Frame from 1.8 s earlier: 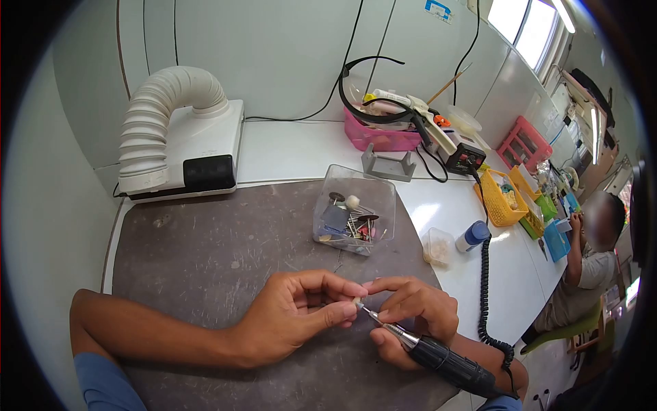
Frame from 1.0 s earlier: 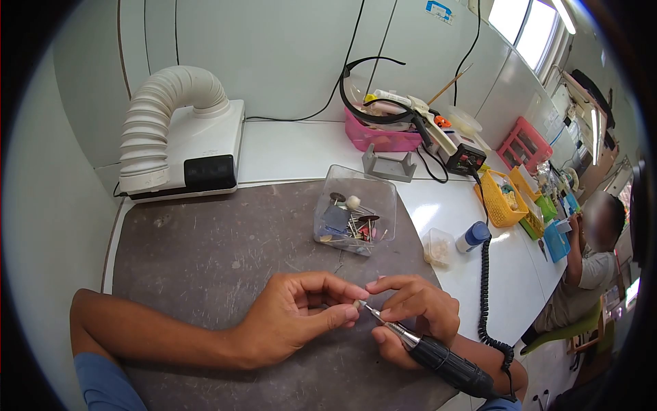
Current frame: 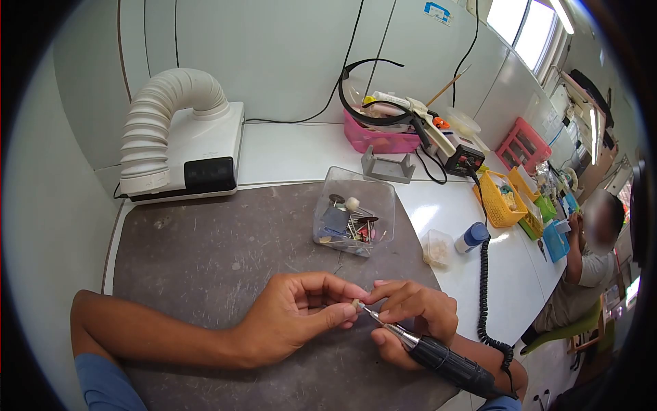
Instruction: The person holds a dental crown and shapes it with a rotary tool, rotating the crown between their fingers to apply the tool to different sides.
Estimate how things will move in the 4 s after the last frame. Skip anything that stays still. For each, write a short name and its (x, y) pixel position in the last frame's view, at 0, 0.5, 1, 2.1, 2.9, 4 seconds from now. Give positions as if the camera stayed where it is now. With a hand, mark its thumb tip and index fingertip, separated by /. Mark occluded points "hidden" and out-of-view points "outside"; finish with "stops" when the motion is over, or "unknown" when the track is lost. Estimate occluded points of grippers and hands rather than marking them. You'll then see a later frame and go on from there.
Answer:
black rotary tool handpiece: (435, 357) (436, 357) (434, 356) (435, 357) (430, 374) (437, 357)
right hand: (368, 337)/(386, 316) (373, 329)/(386, 311) (375, 331)/(386, 314) (378, 329)/(391, 312) (378, 340)/(392, 330) (375, 329)/(392, 313)

